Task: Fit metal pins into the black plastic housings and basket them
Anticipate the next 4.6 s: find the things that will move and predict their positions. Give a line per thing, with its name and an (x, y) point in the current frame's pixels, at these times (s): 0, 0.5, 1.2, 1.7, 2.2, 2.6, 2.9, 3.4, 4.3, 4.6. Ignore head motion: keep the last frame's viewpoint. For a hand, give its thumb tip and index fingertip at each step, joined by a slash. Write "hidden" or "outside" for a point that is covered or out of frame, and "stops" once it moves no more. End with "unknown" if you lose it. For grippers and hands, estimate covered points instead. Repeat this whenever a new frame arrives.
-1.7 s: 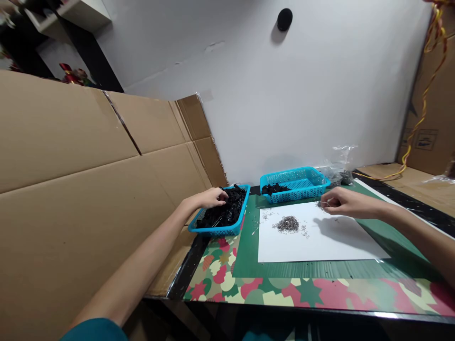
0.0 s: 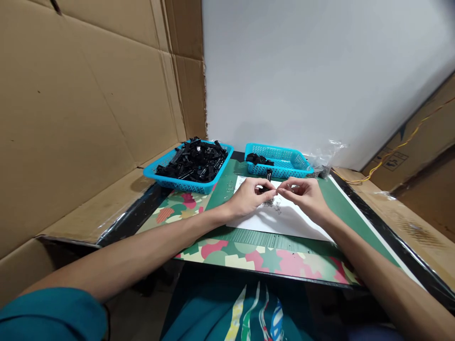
black plastic housing: (269, 179) (276, 187) (278, 198) stops
left hand: (279, 192)/(278, 196) (282, 200)/(284, 188) (280, 205)/(279, 204) (282, 207)/(281, 201) stops
right hand: (278, 190)/(279, 194) (287, 183)/(293, 187) (287, 196)/(290, 199) (286, 197)/(290, 201) (284, 197)/(286, 202) (283, 194)/(284, 201) (293, 172)/(289, 188) (286, 179)/(285, 189) (281, 193)/(287, 197) (280, 194)/(286, 198)

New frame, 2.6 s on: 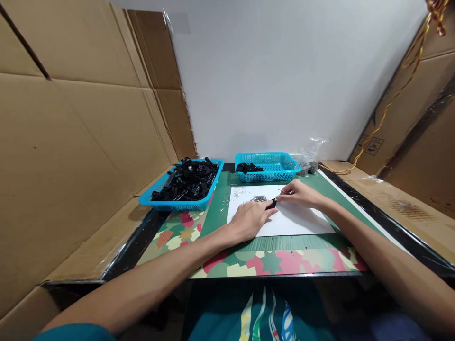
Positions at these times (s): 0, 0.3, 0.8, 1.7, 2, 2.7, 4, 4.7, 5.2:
black plastic housing: (271, 205) (271, 203) (272, 203) (274, 204) (274, 204) (258, 186) (260, 188) (266, 190) (258, 193)
left hand: (276, 209)/(273, 202) (276, 209)/(274, 203) (275, 209)/(274, 203) (275, 211)/(274, 203) (274, 210)/(274, 204) (263, 189)/(262, 178) (267, 194)/(268, 194) (273, 198)/(269, 199) (270, 197)/(262, 198)
right hand: (276, 197)/(279, 204) (280, 176)/(280, 191) (274, 183)/(277, 193) (273, 197)/(280, 199) (272, 198)/(279, 201) (291, 189)/(300, 198) (277, 201)/(279, 205) (265, 200)/(267, 204) (266, 197)/(267, 202)

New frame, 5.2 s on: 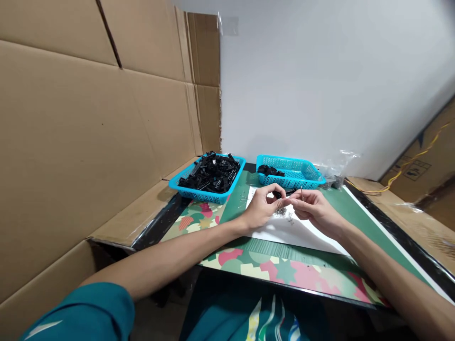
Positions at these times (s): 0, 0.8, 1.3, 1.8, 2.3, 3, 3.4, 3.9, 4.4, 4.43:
black plastic housing: (283, 194) (287, 189) (290, 229) (300, 237) (295, 230) (291, 189) (291, 189) (292, 193) (294, 200) (294, 200)
left hand: (297, 201)/(286, 201) (286, 190)/(290, 197) (286, 200)/(289, 203) (311, 253)/(308, 240) (298, 245)/(302, 243) (291, 202)/(287, 199) (289, 201)/(287, 199) (284, 203)/(285, 203) (295, 206)/(287, 202) (295, 206)/(287, 202)
right hand: (291, 200)/(290, 205) (296, 198)/(296, 202) (297, 198)/(295, 199) (306, 189)/(306, 194) (307, 186)/(308, 192) (305, 196)/(302, 199) (299, 202)/(292, 207) (295, 204)/(287, 207) (300, 202)/(294, 205) (300, 202)/(295, 205)

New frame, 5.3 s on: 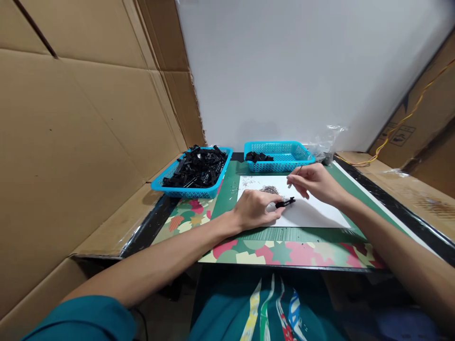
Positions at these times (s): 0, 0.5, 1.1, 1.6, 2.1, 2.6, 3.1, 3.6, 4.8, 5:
thin metal rod tool: (294, 178) (287, 183) (286, 183) (289, 189) (287, 188) (286, 188) (287, 191) (295, 175) (284, 194) (287, 195)
right hand: (286, 175)/(289, 187) (276, 191)/(285, 200) (277, 189)/(286, 200) (281, 192)/(289, 201) (287, 201)/(291, 205) (286, 199)/(292, 203) (285, 201)/(292, 205) (289, 170)/(289, 182) (285, 201)/(291, 206) (283, 201)/(295, 205)

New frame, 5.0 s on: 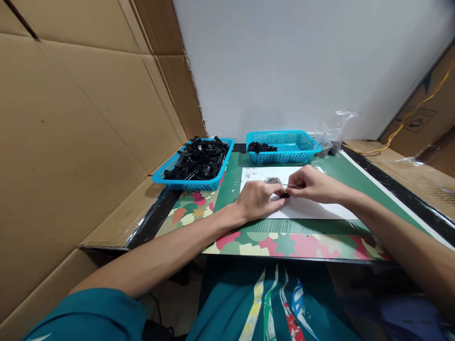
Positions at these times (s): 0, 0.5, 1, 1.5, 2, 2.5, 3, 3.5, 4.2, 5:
black plastic housing: (285, 194) (285, 196) (286, 192) (286, 171) (285, 170) (286, 170) (289, 172) (286, 184) (291, 195) (285, 196)
thin metal rod tool: (290, 186) (290, 188) (296, 190) (303, 193) (313, 197) (314, 198) (314, 190) (312, 188) (295, 178) (290, 177)
left hand: (283, 199)/(286, 193) (285, 201)/(285, 195) (285, 200)/(286, 195) (285, 186)/(284, 184) (281, 185)/(281, 183) (280, 185)/(283, 182) (287, 185)/(281, 181) (290, 192)/(282, 185) (285, 201)/(282, 198) (284, 199)/(282, 200)
right hand: (286, 192)/(298, 196) (285, 194)/(300, 198) (290, 194)/(291, 200) (295, 186)/(289, 191) (294, 182)/(290, 188) (290, 185)/(288, 192) (290, 182)/(287, 182) (290, 185)/(293, 188) (288, 175)/(293, 184) (279, 183)/(289, 192)

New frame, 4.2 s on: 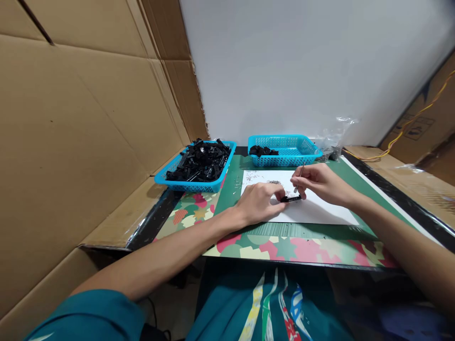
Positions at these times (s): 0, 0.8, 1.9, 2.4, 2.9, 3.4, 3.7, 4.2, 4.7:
black plastic housing: (291, 198) (286, 199) (285, 175) (267, 135) (262, 145) hidden hidden hidden hidden
black plastic housing: hidden hidden hidden hidden hidden hidden hidden (206, 156) (233, 140)
thin metal rod tool: (296, 182) (291, 180) (329, 145) hidden hidden hidden hidden hidden hidden
left hand: (285, 204)/(283, 201) (284, 202)/(282, 204) (278, 180)/(276, 174) (267, 136)/(265, 134) (263, 139)/(265, 139) (213, 147)/(208, 147) (217, 166)/(209, 164) (212, 159)/(210, 158) (229, 118)/(228, 138)
right hand: (289, 179)/(294, 187) (280, 186)/(289, 195) (321, 143)/(326, 163) (315, 186)/(313, 186) (311, 187)/(310, 189) (307, 181)/(315, 181) (303, 183)/(312, 184) (300, 176)/(298, 181) (301, 184)/(303, 185)

